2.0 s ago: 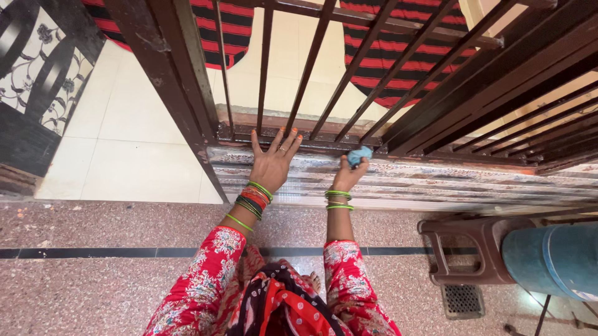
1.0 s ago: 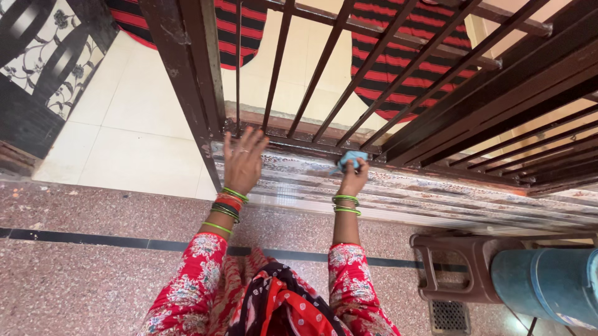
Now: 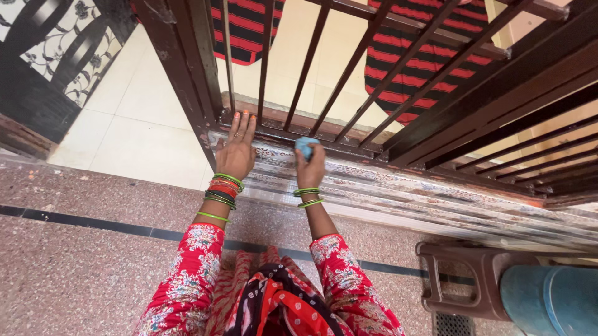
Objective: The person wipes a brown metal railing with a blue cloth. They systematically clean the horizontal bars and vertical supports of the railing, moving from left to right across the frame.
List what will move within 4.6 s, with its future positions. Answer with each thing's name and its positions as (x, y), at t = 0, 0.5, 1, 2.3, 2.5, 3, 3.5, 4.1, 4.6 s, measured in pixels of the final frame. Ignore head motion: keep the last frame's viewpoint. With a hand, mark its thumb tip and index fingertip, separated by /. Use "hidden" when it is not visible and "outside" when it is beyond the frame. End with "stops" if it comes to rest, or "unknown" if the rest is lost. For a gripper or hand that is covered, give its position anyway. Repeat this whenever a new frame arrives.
light blue cloth: (306, 147) (373, 167) (345, 160) (348, 157) (319, 154) (273, 145) (267, 145) (287, 148) (245, 142)
left hand: (251, 149)/(253, 116) (247, 147)/(246, 113) (242, 146)/(243, 114) (247, 148)/(248, 116) (255, 151)/(258, 120) (253, 154)/(260, 131) (198, 133)/(202, 111) stops
right hand: (297, 150)/(311, 146) (368, 168)/(375, 170) (338, 162)/(346, 161) (346, 160)/(355, 155) (320, 157)/(326, 148) (266, 159)/(276, 137) (259, 159)/(270, 139) (262, 160)/(287, 148) (226, 156)/(247, 139)

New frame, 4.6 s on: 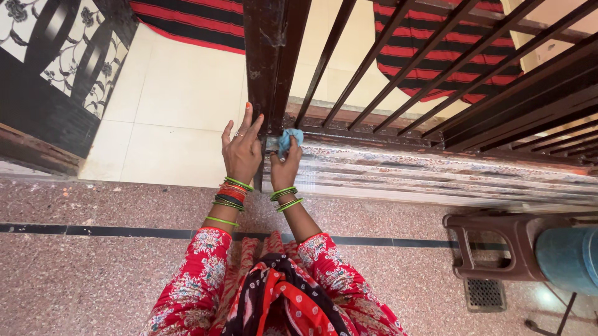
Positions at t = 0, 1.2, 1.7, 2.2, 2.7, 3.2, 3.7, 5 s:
light blue cloth: (290, 140) (294, 5) (263, 116) (267, 127) outside (259, 84) (273, 130) (286, 65)
left hand: (252, 138)/(261, 116) (246, 141)/(255, 115) (247, 135)/(223, 104) (250, 139)/(243, 107) (254, 142)/(248, 109) (258, 142)/(243, 109) (256, 141)/(244, 109) (261, 146)/(255, 112)
right hand: (273, 155)/(291, 136) (304, 22)/outside (268, 130)/(262, 122) (274, 138)/(267, 129) (286, 22)/(279, 4) (263, 96)/(258, 87) (283, 139)/(277, 130) (287, 72)/(306, 46)

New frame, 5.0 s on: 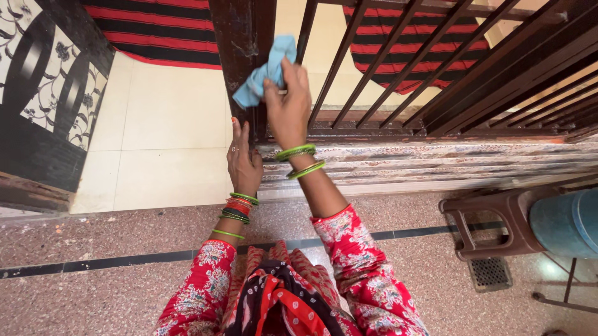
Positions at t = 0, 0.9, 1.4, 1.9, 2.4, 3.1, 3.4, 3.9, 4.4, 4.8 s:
light blue cloth: (266, 73) (264, 113) (274, 138) (281, 73) (283, 60) (279, 124) (287, 133) (299, 125) (334, 20) (299, 101)
left hand: (254, 154)/(243, 122) (260, 144)/(242, 121) (259, 147)/(241, 125) (278, 145)/(273, 125) (275, 141)/(273, 123) (271, 138)/(269, 125) (276, 139)/(267, 122) (279, 140)/(271, 124) (274, 137)/(270, 123) (275, 136)/(270, 122)
right hand: (269, 79)/(283, 52) (266, 132)/(265, 120) (280, 148)/(278, 139) (288, 84)/(290, 73) (289, 79)/(288, 59) (280, 143)/(278, 129) (290, 148)/(289, 135) (304, 131)/(306, 125) (340, 38)/(342, 20) (307, 110)/(303, 102)

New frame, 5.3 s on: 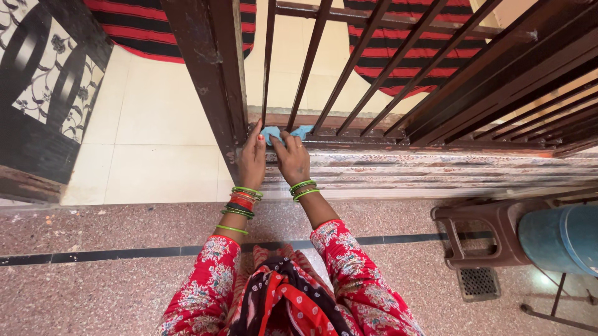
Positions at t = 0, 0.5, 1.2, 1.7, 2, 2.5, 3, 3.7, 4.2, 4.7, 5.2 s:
light blue cloth: (280, 133) (304, 131) (308, 104) (340, 39) (315, 90) (299, 134) (308, 127) (375, 33) (323, 117) (335, 133) (332, 127)
left hand: (262, 135)/(260, 120) (285, 140)/(276, 121) (282, 137)/(277, 120) (284, 137)/(277, 122) (282, 135)/(273, 120) (288, 136)/(276, 120) (306, 139)/(292, 115) (308, 141)/(293, 117) (309, 141)/(295, 116) (312, 140)/(297, 117) (323, 146)/(314, 124)
right hand: (280, 149)/(272, 136) (303, 144)/(308, 131) (313, 119)/(315, 106) (345, 55)/(340, 34) (316, 99)/(314, 90) (304, 141)/(299, 134) (306, 138)/(310, 130) (375, 44)/(379, 32) (331, 123)/(326, 112) (337, 143)/(336, 132) (334, 138)/(334, 128)

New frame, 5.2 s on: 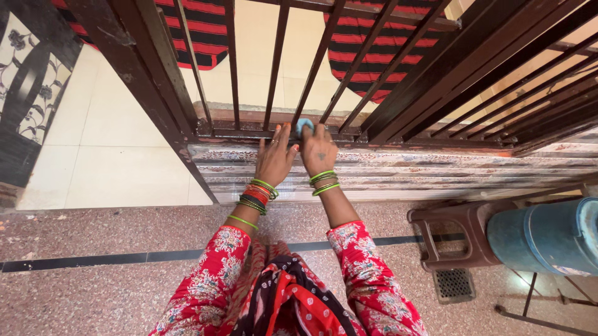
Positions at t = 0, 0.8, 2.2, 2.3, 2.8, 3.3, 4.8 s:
light blue cloth: (305, 126) (325, 67) (351, 124) (360, 116) (374, 82) (377, 137) (437, 144)
left hand: (296, 145)/(287, 123) (287, 135)/(269, 123) (326, 163)/(315, 131) (327, 164)/(315, 130) (328, 158)/(305, 123) (326, 153)/(299, 123) (400, 146)/(358, 115)
right hand: (308, 138)/(307, 127) (337, 86)/(327, 62) (343, 143)/(355, 122) (351, 133)/(365, 111) (372, 104)/(379, 76) (383, 146)/(382, 132) (440, 152)/(439, 141)

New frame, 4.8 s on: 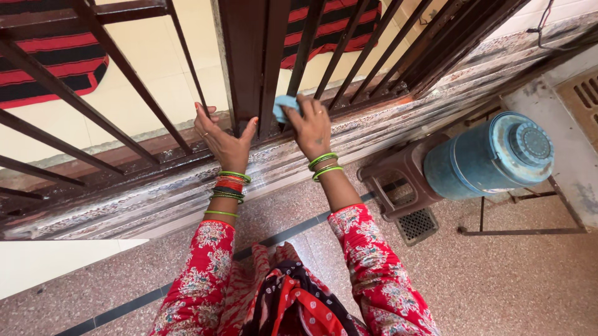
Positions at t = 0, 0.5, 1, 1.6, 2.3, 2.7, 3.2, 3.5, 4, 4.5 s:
light blue cloth: (284, 107) (279, 117) (287, 76) (303, 48) (303, 111) (322, 70) (343, 36) (321, 79) (310, 106) (349, 14)
left hand: (256, 120)/(195, 104) (255, 118)/(192, 107) (254, 122)/(192, 114) (255, 116)/(190, 111) (262, 118)/(197, 113) (263, 116)/(198, 110) (291, 126)/(269, 112) (309, 96)/(283, 72) (292, 84)/(285, 91) (290, 88)/(284, 96)
right hand: (291, 114)/(284, 104) (282, 130)/(279, 114) (284, 95)/(287, 75) (309, 62)/(312, 47) (308, 118)/(308, 108) (332, 75)/(332, 61) (342, 44)/(344, 35) (327, 95)/(319, 79) (313, 117)/(309, 107) (352, 29)/outside

